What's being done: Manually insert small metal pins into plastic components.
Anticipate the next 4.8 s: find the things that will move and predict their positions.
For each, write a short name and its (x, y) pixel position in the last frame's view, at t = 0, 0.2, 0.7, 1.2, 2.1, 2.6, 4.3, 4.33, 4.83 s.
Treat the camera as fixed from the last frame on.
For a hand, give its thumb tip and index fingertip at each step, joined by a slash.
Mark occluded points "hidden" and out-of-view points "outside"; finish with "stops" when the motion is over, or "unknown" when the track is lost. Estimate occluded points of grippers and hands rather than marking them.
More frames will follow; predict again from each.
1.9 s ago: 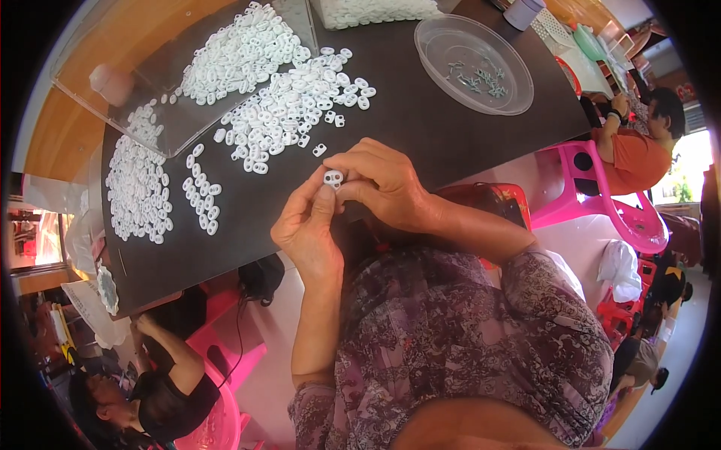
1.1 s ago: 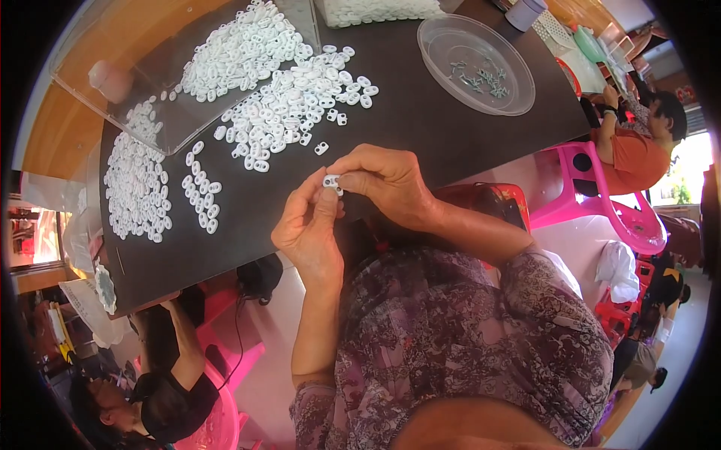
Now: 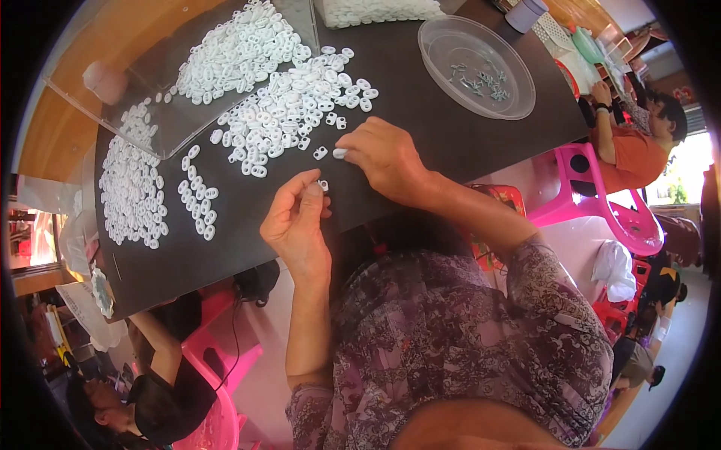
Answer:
white oval plastic shell: (340, 153) (337, 153) (334, 155) (340, 147) (336, 163) (330, 156) (332, 163) stops
left hand: (315, 182)/(312, 172) (313, 181)/(310, 171) (324, 176)/(319, 165) (325, 174)/(318, 163) (324, 169)/(323, 161) (329, 162)/(328, 162) (331, 172)/(328, 161) (331, 172)/(327, 160) (327, 173)/(326, 167)
right hand: (349, 152)/(346, 141) (349, 150)/(344, 142) (345, 148)/(340, 146) (353, 150)/(344, 138) (348, 158)/(341, 150) (364, 147)/(357, 135) (346, 157)/(338, 154) stops

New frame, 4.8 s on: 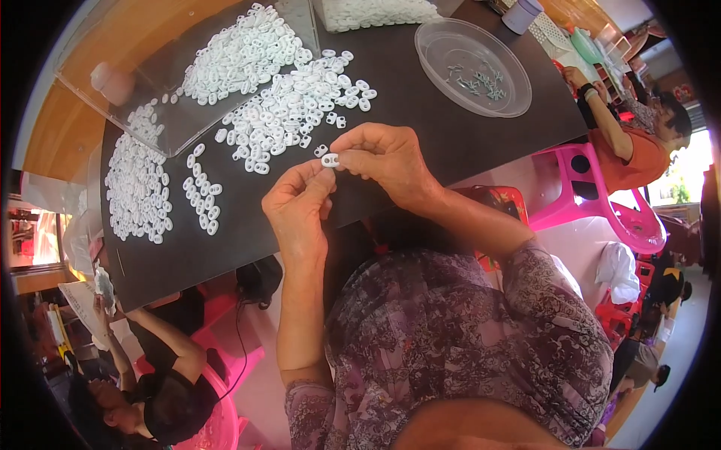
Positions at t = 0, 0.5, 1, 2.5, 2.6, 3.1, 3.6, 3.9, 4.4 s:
white oval plastic shell: (330, 161) (327, 161) (326, 164) (350, 137) (349, 133) (340, 154) (336, 157) stops
left hand: (327, 170)/(326, 164) (324, 172)/(323, 171) (321, 175)/(322, 170) (307, 164)/(306, 159) (310, 164)/(310, 161) (324, 165)/(324, 156) (330, 168)/(333, 167) stops
right hand: (343, 158)/(336, 150) (341, 159)/(335, 151) (337, 165)/(331, 156) (367, 135)/(350, 129) (367, 134)/(357, 131) (353, 149)/(345, 146) (349, 155)/(342, 150) unknown

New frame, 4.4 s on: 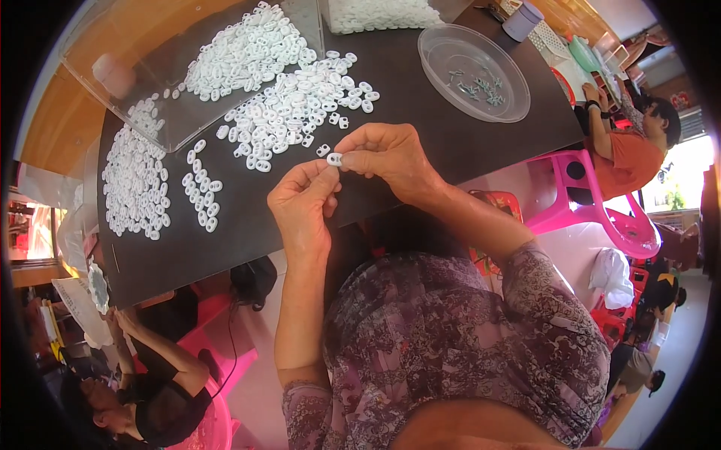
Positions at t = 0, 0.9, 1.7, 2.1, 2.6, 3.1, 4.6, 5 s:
white oval plastic shell: (335, 160) (347, 148) (336, 160) (333, 161) (329, 163) (327, 164) (332, 167) (334, 170)
right hand: (346, 160)/(342, 153) (359, 147)/(356, 142) (346, 159)/(341, 154) (345, 161)/(339, 153) (340, 163)/(335, 157) (337, 165)/(334, 159) (344, 165)/(338, 158) (345, 168)/(338, 164)

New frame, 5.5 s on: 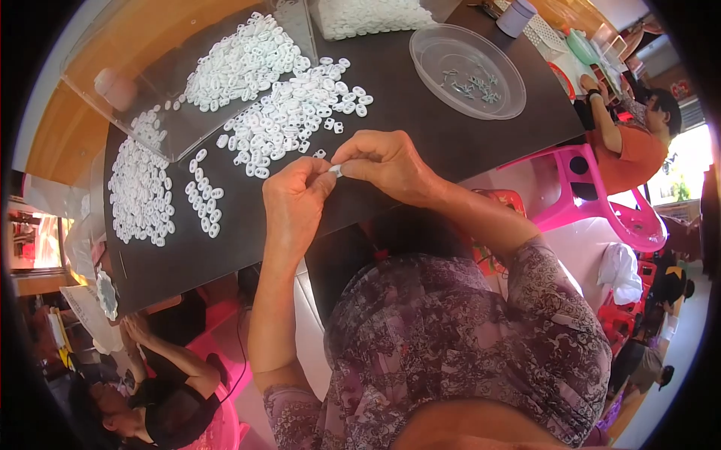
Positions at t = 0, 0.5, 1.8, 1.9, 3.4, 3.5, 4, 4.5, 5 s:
white oval plastic shell: (336, 170) (350, 147) (332, 160) (330, 159) (335, 163) (332, 166) (320, 172) (287, 185) (210, 272)
left hand: (330, 176)/(327, 170) (343, 150)/(335, 155) (329, 164)/(325, 164) (327, 159)/(323, 159) (328, 160)/(330, 165) (324, 163)/(327, 168) (312, 170)/(318, 175) (277, 190)/(280, 191) (208, 279)/(210, 272)
right hand: (347, 167)/(339, 161) (387, 140)/(380, 134) (350, 153)/(345, 151) (353, 149)/(347, 147) (347, 157)/(339, 156) (343, 160)/(336, 158) (332, 173)/(326, 164) (321, 175)/(315, 167) (155, 231)/(151, 230)

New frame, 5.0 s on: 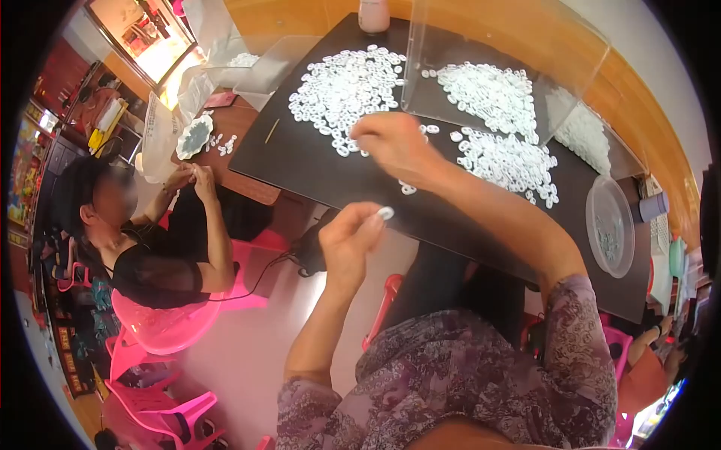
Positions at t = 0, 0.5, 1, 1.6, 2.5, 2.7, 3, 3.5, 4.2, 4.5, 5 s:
white oval plastic shell: (385, 213) (314, 242) (309, 237) (308, 231) (427, 213) (450, 217) (469, 222) (468, 225) (456, 217) (437, 212) (404, 217)
small white two-hole plastic insert: hidden hidden hidden hidden (413, 229) (432, 232) (448, 236) (448, 236) (440, 230) (425, 225) (399, 231)
thin toothpick-like pick: (272, 130) hidden hidden (288, 149) (453, 222) (473, 228) (492, 234) (494, 238) (484, 227) (459, 196) (306, 144)
left hand: (380, 216)/(382, 212) (312, 245)/(316, 241) (307, 239)/(311, 237) (306, 233)/(310, 229) (409, 209)/(419, 216) (431, 211)/(439, 219) (449, 217)/(456, 226) (450, 217)/(454, 226) (440, 212)/(444, 222) (424, 211)/(429, 218) (395, 215)/(401, 224)
right hand: (364, 139)/(358, 135) (278, 143)/(281, 138) (278, 143)/(280, 137) (304, 152)/(307, 147) (458, 223)/(450, 217) (479, 225)/(470, 222) (492, 231)/(485, 226) (490, 234)/(486, 232) (486, 222)/(476, 221) (458, 192)/(454, 189) (313, 139)/(311, 139)

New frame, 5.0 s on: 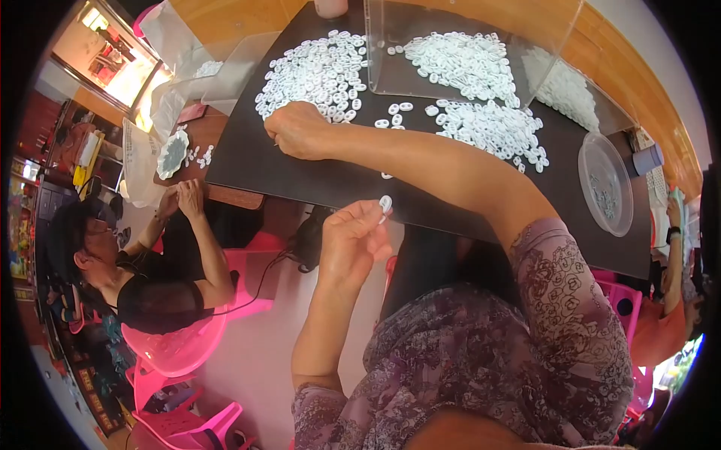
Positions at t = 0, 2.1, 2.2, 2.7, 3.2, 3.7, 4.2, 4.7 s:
white oval plastic shell: (385, 204) (520, 194) (522, 194) (535, 196) stops
small white two-hole plastic insert: (383, 218) hidden hidden (511, 210) (509, 216) (509, 217) (501, 220) (494, 222)
small metal pin: hidden hidden hidden (519, 211) (515, 216) (514, 217) (508, 221) (501, 223)
thin toothpick-like pick: (276, 144) (349, 133) stops
left hand: (377, 203)/(384, 210) (515, 193)/(508, 187) (514, 192)/(507, 186) (516, 210)/(512, 205) (513, 222)/(510, 214) (512, 217)/(509, 212) (502, 223)/(502, 219) (493, 225)/(496, 221)
right hand: (283, 137)/(282, 137) (544, 219)/(542, 212) (542, 217)/(540, 210) (525, 217)/(524, 210) (522, 218)/(521, 209) (519, 221)/(518, 211) (514, 223)/(515, 213) (507, 226)/(508, 217)

